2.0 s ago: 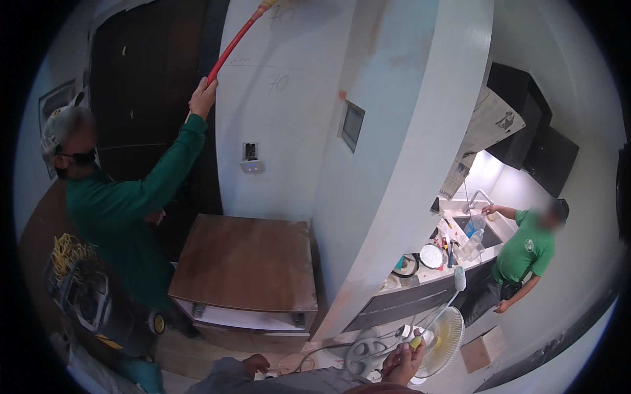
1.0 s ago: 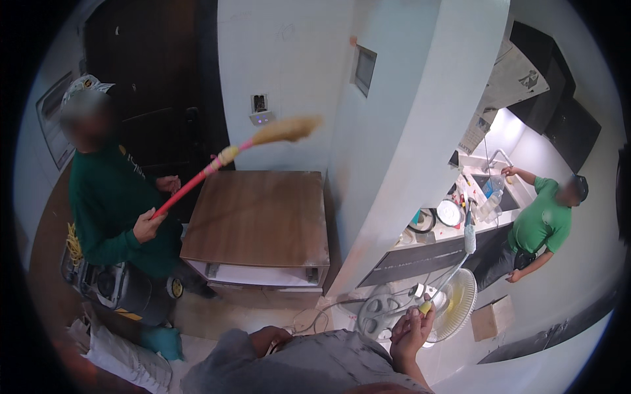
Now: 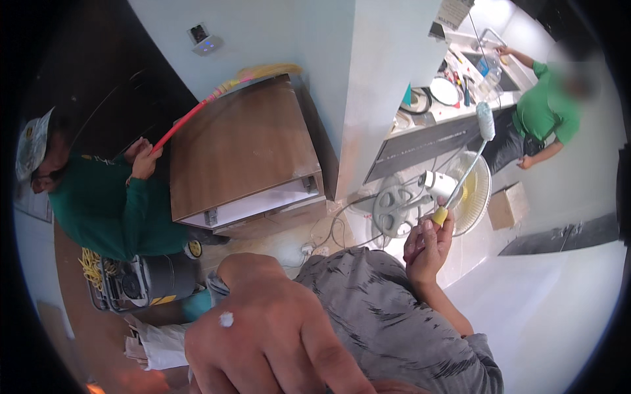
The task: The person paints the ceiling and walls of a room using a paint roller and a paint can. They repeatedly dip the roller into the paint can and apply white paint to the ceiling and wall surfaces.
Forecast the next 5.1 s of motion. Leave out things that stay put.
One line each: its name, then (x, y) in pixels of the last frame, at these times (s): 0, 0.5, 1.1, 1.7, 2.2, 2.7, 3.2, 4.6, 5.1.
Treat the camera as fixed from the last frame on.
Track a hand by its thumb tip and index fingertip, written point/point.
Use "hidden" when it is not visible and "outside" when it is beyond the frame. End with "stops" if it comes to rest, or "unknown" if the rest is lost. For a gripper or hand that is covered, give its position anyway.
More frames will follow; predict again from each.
small paint roller with yellow handle: (467, 172) (478, 191) (455, 201) (415, 247) (386, 294) (390, 279) (391, 274) (391, 277) (384, 267)
left hand: outside/(232, 381) (248, 382)/(242, 348) (322, 236)/(313, 239) (299, 244)/(299, 244) (306, 246)/(302, 245) (291, 278)/(292, 269) (308, 271)/(303, 260) (314, 272)/(308, 263) (298, 281)/(298, 277)
right hand: (429, 220)/(440, 199) (433, 232)/(448, 211) (431, 240)/(440, 227) (402, 277)/(404, 276) (373, 305)/(380, 299) (383, 287)/(383, 288) (386, 277)/(385, 278) (385, 281)/(386, 283) (377, 287)/(373, 287)

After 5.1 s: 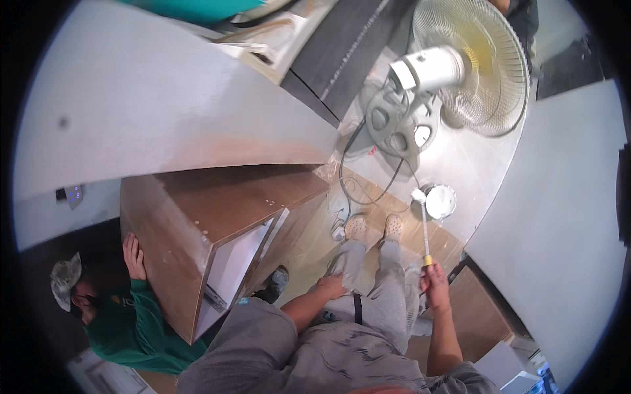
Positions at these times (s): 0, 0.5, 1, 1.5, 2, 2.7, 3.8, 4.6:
small paint roller with yellow handle: (425, 229) (295, 122) (271, 86) (326, 124) (345, 137) (347, 139) (310, 108) (286, 95)
left hand: (344, 290)/(343, 282) (363, 283)/(357, 276) (373, 287)/(362, 278) (364, 284)/(349, 275) (356, 283)/(345, 272) (349, 282)/(339, 271) (359, 279)/(346, 269) (365, 274)/(351, 269)
right hand: (430, 265)/(425, 264) (344, 174)/(334, 156) (316, 133)/(307, 125) (354, 149)/(352, 146) (361, 153)/(362, 153) (358, 145)/(361, 147) (351, 139)/(342, 128) (337, 132)/(326, 118)

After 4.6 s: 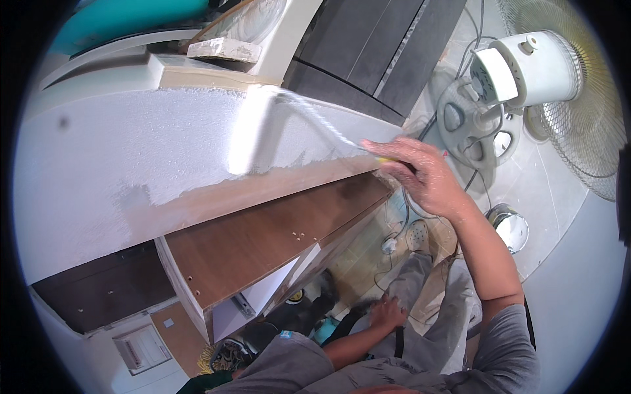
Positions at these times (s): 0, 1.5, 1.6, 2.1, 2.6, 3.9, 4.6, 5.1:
small paint roller with yellow handle: (301, 106) (392, 126) (400, 130) (413, 139) (412, 139) (173, 191) (392, 155) (403, 154)
right hand: (384, 165)/(366, 143) (432, 167)/(427, 157) (432, 165)/(429, 158) (426, 159)/(427, 158) (427, 163)/(425, 159) (296, 225)/(267, 205) (418, 190)/(416, 182) (417, 175)/(415, 171)

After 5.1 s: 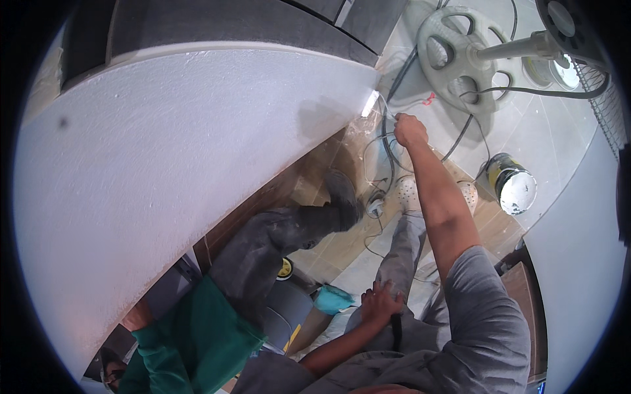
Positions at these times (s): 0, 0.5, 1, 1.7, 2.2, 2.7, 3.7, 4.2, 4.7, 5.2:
small paint roller with yellow handle: (381, 100) (381, 100) (330, 141) hidden (205, 228) (347, 124) (379, 111) (378, 104) (356, 128) (45, 289)
left hand: (400, 294)/(389, 281) (397, 292)/(386, 280) (400, 289)/(388, 276) (405, 280)/(395, 268) (405, 287)/(392, 275) (403, 290)/(392, 277) (401, 293)/(390, 279) (402, 292)/(390, 278) (417, 297)/(405, 282) (417, 319)/(413, 309)
right hand: (401, 125)/(398, 119) (400, 129)/(397, 124) (402, 198)/(389, 179) unknown

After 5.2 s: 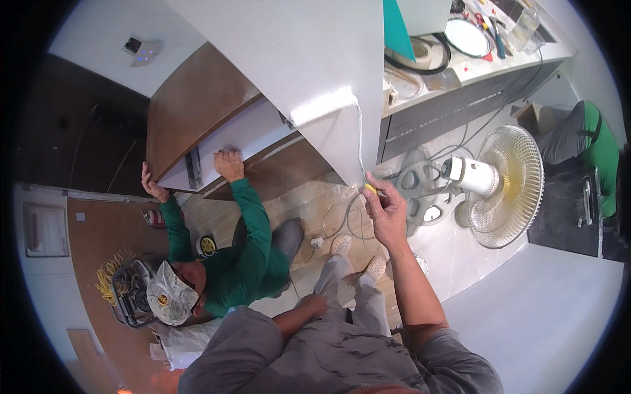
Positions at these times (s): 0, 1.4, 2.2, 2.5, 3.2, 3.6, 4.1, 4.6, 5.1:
small paint roller with yellow handle: (358, 123) (347, 120) hidden hidden hidden hidden hidden outside (354, 98)
left hand: (325, 308)/(322, 304) (321, 288)/(318, 282) (258, 150)/(269, 143) (268, 154)/(279, 147) (233, 151)/(221, 151) (154, 156)/(155, 155) (156, 158)/(159, 154) (296, 286)/(300, 287) (286, 277)/(292, 276)

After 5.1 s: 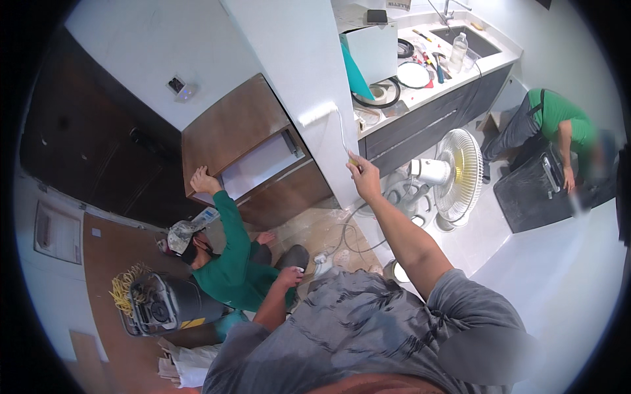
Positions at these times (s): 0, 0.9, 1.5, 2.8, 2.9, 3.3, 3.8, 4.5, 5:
small paint roller with yellow handle: (340, 125) (324, 140) (404, 262) (393, 310) (394, 311) (400, 314) (401, 311) (417, 336) (391, 354)
open can of white paint: (397, 272) (397, 272) (397, 272) (397, 272) (397, 272) (400, 268) (410, 271) (426, 270) (424, 296)
left hand: (299, 271)/(303, 271) (285, 283)/(287, 283) (293, 274)/(295, 275) (384, 256)/(382, 257) (389, 255)/(386, 255) (395, 255)/(393, 254) (409, 265)/(406, 268) (430, 265)/(428, 265) (425, 294)/(424, 295)
right hand: (349, 164)/(351, 152) (338, 175)/(339, 165) (397, 276)/(399, 274) (374, 311)/(379, 315) (376, 313)/(380, 317) (383, 317)/(387, 321) (382, 312)/(387, 317) (388, 337)/(392, 338) (358, 341)/(357, 342)

